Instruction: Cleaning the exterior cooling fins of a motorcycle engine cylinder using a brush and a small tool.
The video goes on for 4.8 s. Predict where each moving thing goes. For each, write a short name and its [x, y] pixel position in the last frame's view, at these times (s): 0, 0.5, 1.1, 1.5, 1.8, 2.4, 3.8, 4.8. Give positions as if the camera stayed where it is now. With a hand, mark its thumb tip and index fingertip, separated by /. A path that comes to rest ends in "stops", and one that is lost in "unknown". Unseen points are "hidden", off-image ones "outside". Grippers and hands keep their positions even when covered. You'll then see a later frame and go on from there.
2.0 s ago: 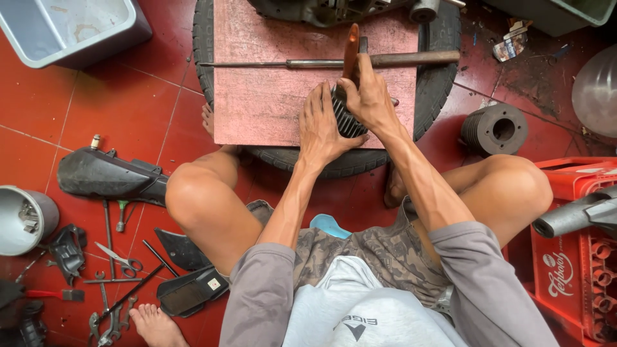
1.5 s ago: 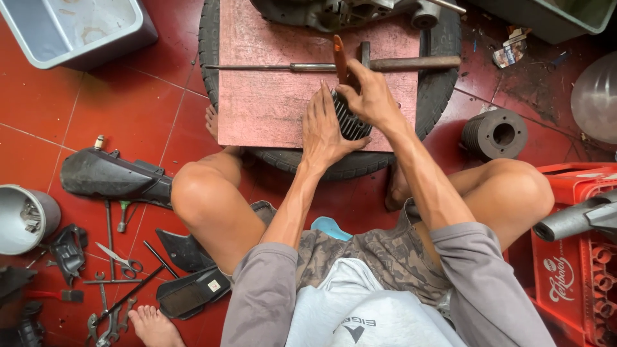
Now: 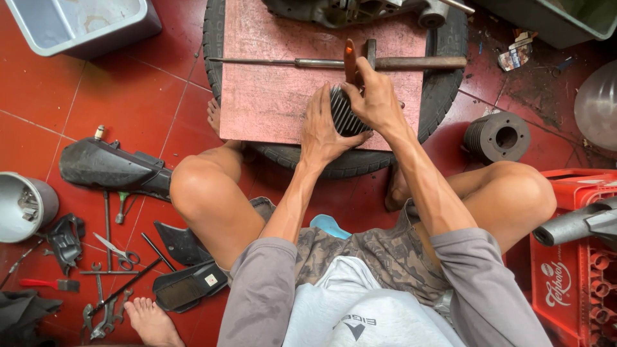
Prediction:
orange-handled paintbrush: [350, 67] [371, 60] [372, 68] [366, 74] [363, 70] [373, 75] [365, 91] [352, 73]
left hand: [367, 136]/[326, 86] [370, 135]/[329, 86] [372, 136]/[339, 85] [369, 134]/[330, 85] stops
right hand: [345, 86]/[350, 73] [358, 66]/[369, 43] [361, 75]/[368, 64] [353, 84]/[355, 74] [351, 81]/[357, 71] [358, 86]/[364, 77] [355, 101]/[359, 96] [345, 87]/[347, 77]

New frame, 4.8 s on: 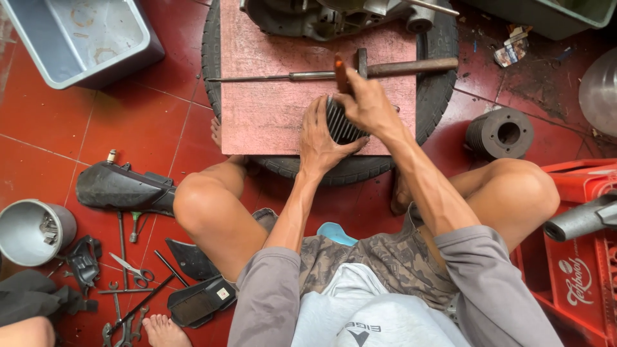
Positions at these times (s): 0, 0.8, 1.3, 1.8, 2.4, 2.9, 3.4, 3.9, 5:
orange-handled paintbrush: [343, 81] [365, 81] [363, 85] [365, 84] [360, 88] [365, 83] [376, 109] [376, 102] [373, 94]
right hand: [338, 95]/[339, 86] [351, 96]/[358, 80] [350, 97]/[360, 89] [348, 96]/[359, 87] [345, 102]/[354, 95] [353, 96]/[360, 92] [364, 102]/[378, 114] [364, 100]/[359, 102] [356, 91]/[360, 95]

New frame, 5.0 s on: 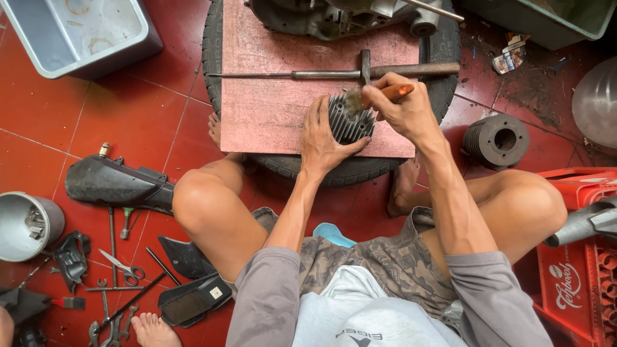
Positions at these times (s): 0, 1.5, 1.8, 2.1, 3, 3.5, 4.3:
orange-handled paintbrush: [380, 95] [365, 90] [365, 90] [372, 81] [372, 94] [374, 88] [376, 107]
left hand: [368, 139]/[331, 96] [370, 140]/[346, 101] [369, 138]/[345, 99] [369, 140]/[327, 93] [369, 138]/[335, 95] stops
right hand: [363, 92]/[367, 96] [358, 99]/[359, 94] [352, 95]/[352, 92] [365, 88]/[366, 84] [359, 94]/[363, 96] [362, 95]/[366, 89] [360, 109]/[366, 109]

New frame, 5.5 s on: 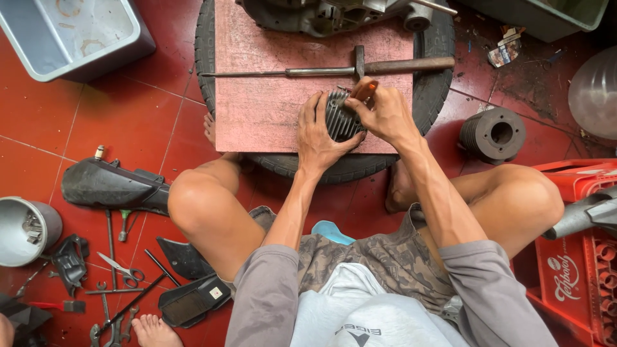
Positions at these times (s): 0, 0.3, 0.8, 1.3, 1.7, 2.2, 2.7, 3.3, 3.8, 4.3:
orange-handled paintbrush: [361, 94] [358, 90] [351, 82] [362, 89] [361, 86] [362, 84] [359, 93] [361, 84] [366, 81] [356, 92]
right hand: [347, 100]/[353, 99] [346, 97]/[351, 97] [340, 93]/[347, 86] [351, 95]/[357, 89] [347, 93]/[352, 87] [347, 87]/[356, 86] [344, 95]/[357, 94] [348, 83]/[359, 78] [353, 77]/[361, 81] [341, 96]/[350, 91]

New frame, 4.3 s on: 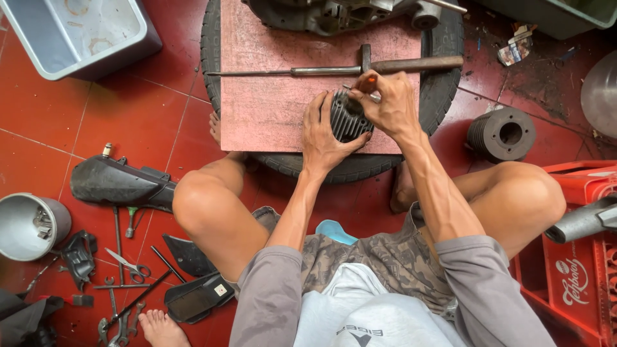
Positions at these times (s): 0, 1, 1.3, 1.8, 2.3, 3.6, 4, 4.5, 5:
orange-handled paintbrush: [363, 90] [375, 75] [373, 80] [373, 82] [371, 79] [388, 109] [397, 97] [395, 105] [380, 104]
left hand: [368, 134]/[335, 93] [370, 136]/[331, 93] [368, 136]/[333, 93] [367, 135]/[331, 94] [368, 136]/[333, 94] [367, 135]/[335, 94] [367, 137]/[337, 96] [351, 120]/[337, 96] [336, 116]/[335, 95]
right hand: [348, 94]/[357, 89] [367, 76]/[371, 70] [359, 90]/[364, 86] [358, 91]/[361, 88] [357, 87]/[362, 81] [369, 105]/[378, 105] [387, 93]/[392, 98] [383, 102]/[387, 104] [365, 107]/[373, 109]

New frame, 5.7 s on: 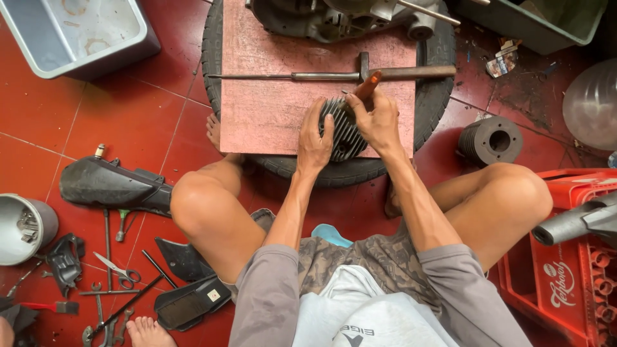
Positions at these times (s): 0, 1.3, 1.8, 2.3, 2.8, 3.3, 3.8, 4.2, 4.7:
orange-handled paintbrush: [362, 93] [368, 91] [356, 91] [363, 92] [353, 103] [360, 102] [391, 85] [369, 95] [375, 94]
right hand: [346, 97]/[352, 97] [352, 91]/[357, 87] [339, 96]/[343, 91] [349, 89]/[351, 86] [334, 101]/[336, 95] [349, 93]/[352, 95] [377, 80]/[383, 83] [351, 93]/[356, 90] [359, 95]/[367, 92]

